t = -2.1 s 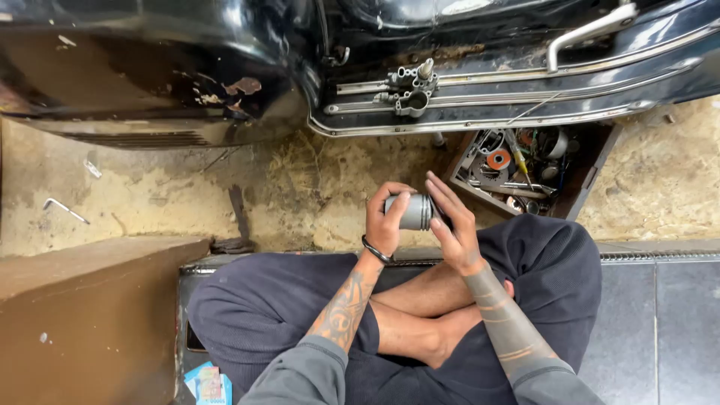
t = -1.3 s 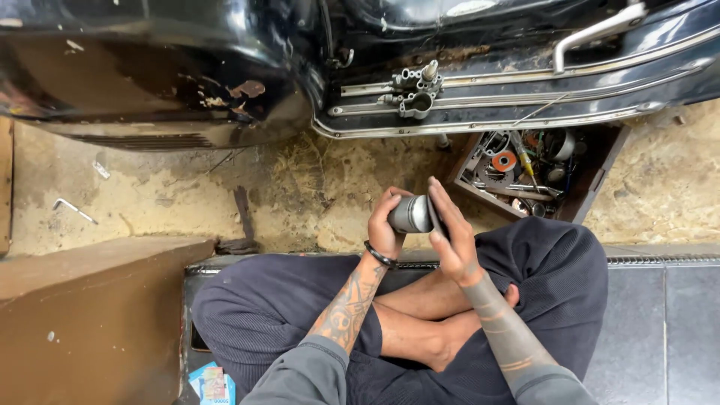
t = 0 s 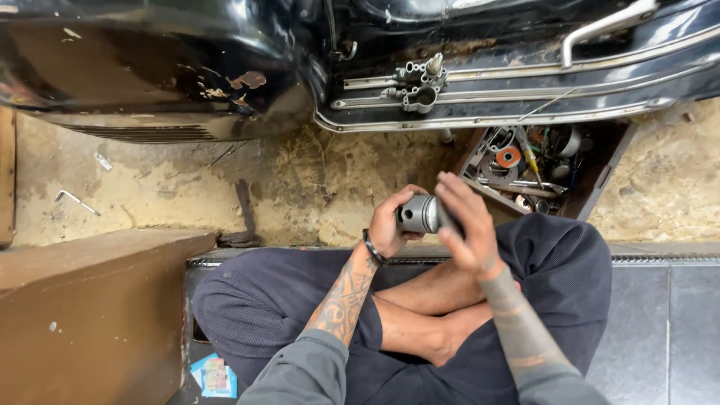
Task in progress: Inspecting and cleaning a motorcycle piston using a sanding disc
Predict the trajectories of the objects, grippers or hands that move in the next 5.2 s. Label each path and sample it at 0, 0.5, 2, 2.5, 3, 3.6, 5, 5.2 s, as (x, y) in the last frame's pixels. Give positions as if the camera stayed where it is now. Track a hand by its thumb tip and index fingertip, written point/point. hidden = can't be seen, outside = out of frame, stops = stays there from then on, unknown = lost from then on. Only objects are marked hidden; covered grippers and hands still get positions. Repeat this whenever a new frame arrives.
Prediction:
silver motorcycle piston: (419, 214) (412, 215) (409, 203) (413, 203) (420, 214) (413, 219) (411, 212) (413, 213)
dark brown sanding disc: (448, 217) (438, 233) (436, 216) (443, 210) (447, 208) (443, 247) (440, 226) (452, 206)
left hand: (410, 192)/(426, 194) (411, 186)/(425, 198) (396, 185)/(408, 188) (395, 187)/(410, 189) (406, 195)/(422, 200) (410, 198)/(428, 203) (406, 196)/(423, 199) (398, 192)/(413, 195)
right hand: (442, 235)/(436, 188) (430, 253)/(420, 209) (414, 238)/(415, 203) (430, 236)/(432, 192) (454, 239)/(442, 188) (441, 278)/(427, 224) (417, 254)/(414, 223) (426, 235)/(430, 200)

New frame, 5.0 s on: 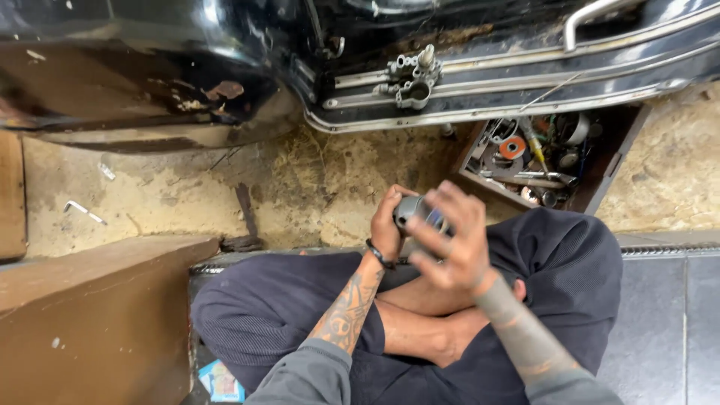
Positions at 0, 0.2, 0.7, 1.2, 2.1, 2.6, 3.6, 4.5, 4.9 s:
silver motorcycle piston: (408, 213) (410, 213) (407, 208) (414, 213) (424, 226) (417, 262) outside outside outside
dark brown sanding disc: (434, 228) (447, 207) (439, 210) (448, 215) (454, 224) (488, 208) outside outside outside
left hand: (402, 196)/(420, 199) (394, 192)/(410, 195) (393, 197)/(409, 195) (395, 198)/(410, 199) (413, 205)/(429, 209) (390, 244)/(421, 226) outside outside outside
right hand: (412, 259)/(407, 227) (420, 238)/(424, 202) (420, 232)/(429, 191) (450, 231)/(436, 190) (451, 242)/(438, 201) (517, 206)/(487, 176) outside outside outside

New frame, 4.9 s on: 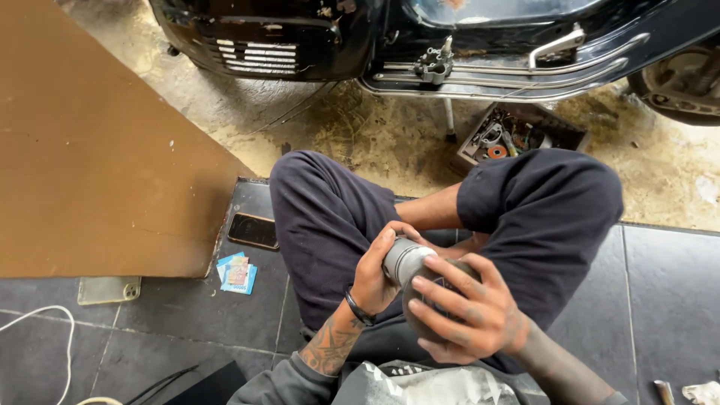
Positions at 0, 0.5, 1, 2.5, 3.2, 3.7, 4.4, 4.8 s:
silver motorcycle piston: (405, 261) (400, 257) (376, 242) (366, 217) (423, 123) (466, 119) (457, 104) (445, 112)
dark brown sanding disc: (436, 301) (420, 288) (391, 263) (377, 191) (430, 91) (450, 80) (434, 93) (436, 90)
left hand: (391, 231)/(415, 238) (390, 224)/(407, 236) (366, 215)/(378, 225) (370, 228)/(383, 196) (431, 142)/(428, 105) (449, 121)/(452, 85) (433, 94)/(434, 79) (426, 82)/(442, 72)
right hand: (420, 342)/(414, 309) (401, 330)/(395, 295) (388, 306)/(382, 268) (390, 208)/(376, 187) (457, 83)/(482, 55) (458, 125)/(464, 110) (445, 118)/(460, 85) (441, 108)/(447, 100)

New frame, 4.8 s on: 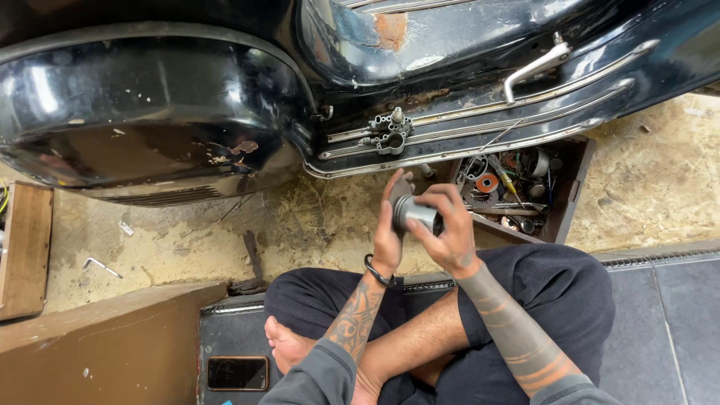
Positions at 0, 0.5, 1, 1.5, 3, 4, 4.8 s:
silver motorcycle piston: (419, 218) (432, 195) (440, 213) (452, 201) (467, 223) (460, 215) (454, 215)
dark brown sanding disc: (399, 202) (401, 205) (407, 212) (419, 194) outside outside hidden
left hand: (384, 202)/(401, 170) (384, 196)/(403, 167) (407, 204)/(412, 189) (421, 196)/(422, 185) (456, 220)/(457, 207) (446, 212)/(446, 177) (443, 210)/(444, 181)
right hand: (411, 218)/(417, 198) (415, 202)/(443, 172) (422, 218)/(440, 184) (438, 203)/(457, 180) outside/(712, 353) (666, 299)/outside outside

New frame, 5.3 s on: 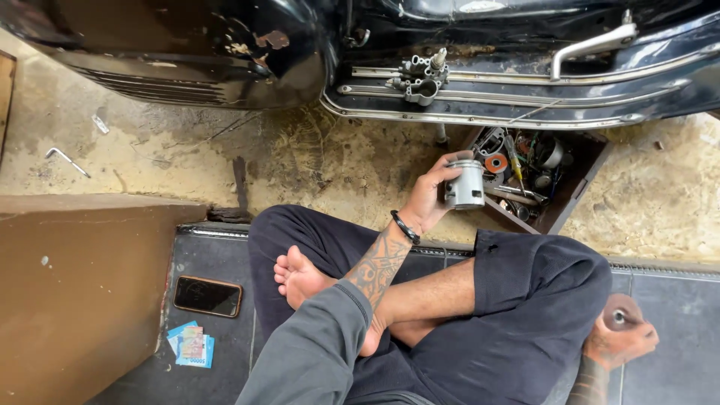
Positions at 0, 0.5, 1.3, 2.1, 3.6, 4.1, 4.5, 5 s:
silver motorcycle piston: (464, 185) (448, 193) (450, 188) (475, 200) (469, 195) (481, 192) (465, 202) (454, 213)
reddish abrasive disc with metal hub: (620, 316) (499, 158) (469, 161) (451, 171) (430, 182) (459, 189) (445, 194) (440, 193)
left hand: (459, 170)/(470, 155) (451, 163)/(471, 144) (440, 165)/(451, 155) (435, 156)/(434, 160) (420, 165)/(435, 148) (459, 196)/(470, 173) (434, 187)/(456, 162) (428, 178)/(445, 158)
right hand: (602, 300)/(633, 326) (472, 185)/(513, 128) (436, 202)/(469, 176) (479, 207)/(494, 183) (460, 209)/(482, 179) (481, 181)/(489, 181) (457, 197)/(467, 187) (447, 207)/(454, 198)

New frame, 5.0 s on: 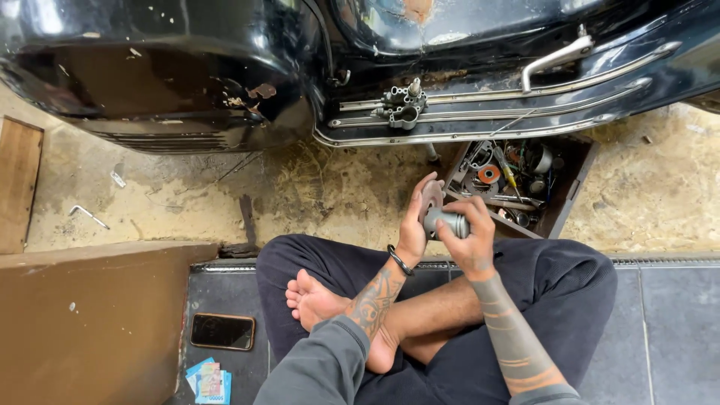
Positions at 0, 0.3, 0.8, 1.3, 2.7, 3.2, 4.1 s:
silver motorcycle piston: (447, 224) (456, 209) (448, 221) (457, 204) (436, 220) (464, 198) (449, 209)
reddish abrasive disc with metal hub: (432, 206) (439, 207) (430, 201) (435, 204) (419, 194) (428, 202) (426, 196)
left hand: (418, 194)/(432, 173) (427, 194)/(447, 174) (417, 191)/(431, 168) (428, 198)/(438, 176) (405, 184)/(419, 166) (414, 185)/(428, 170) (418, 197)/(429, 171)
right hand: (440, 219)/(445, 210) (453, 201)/(455, 198) (445, 211)/(448, 207) (455, 192)/(460, 190) (418, 230)/(435, 202) (474, 195)/(473, 193) (439, 215)/(459, 192)

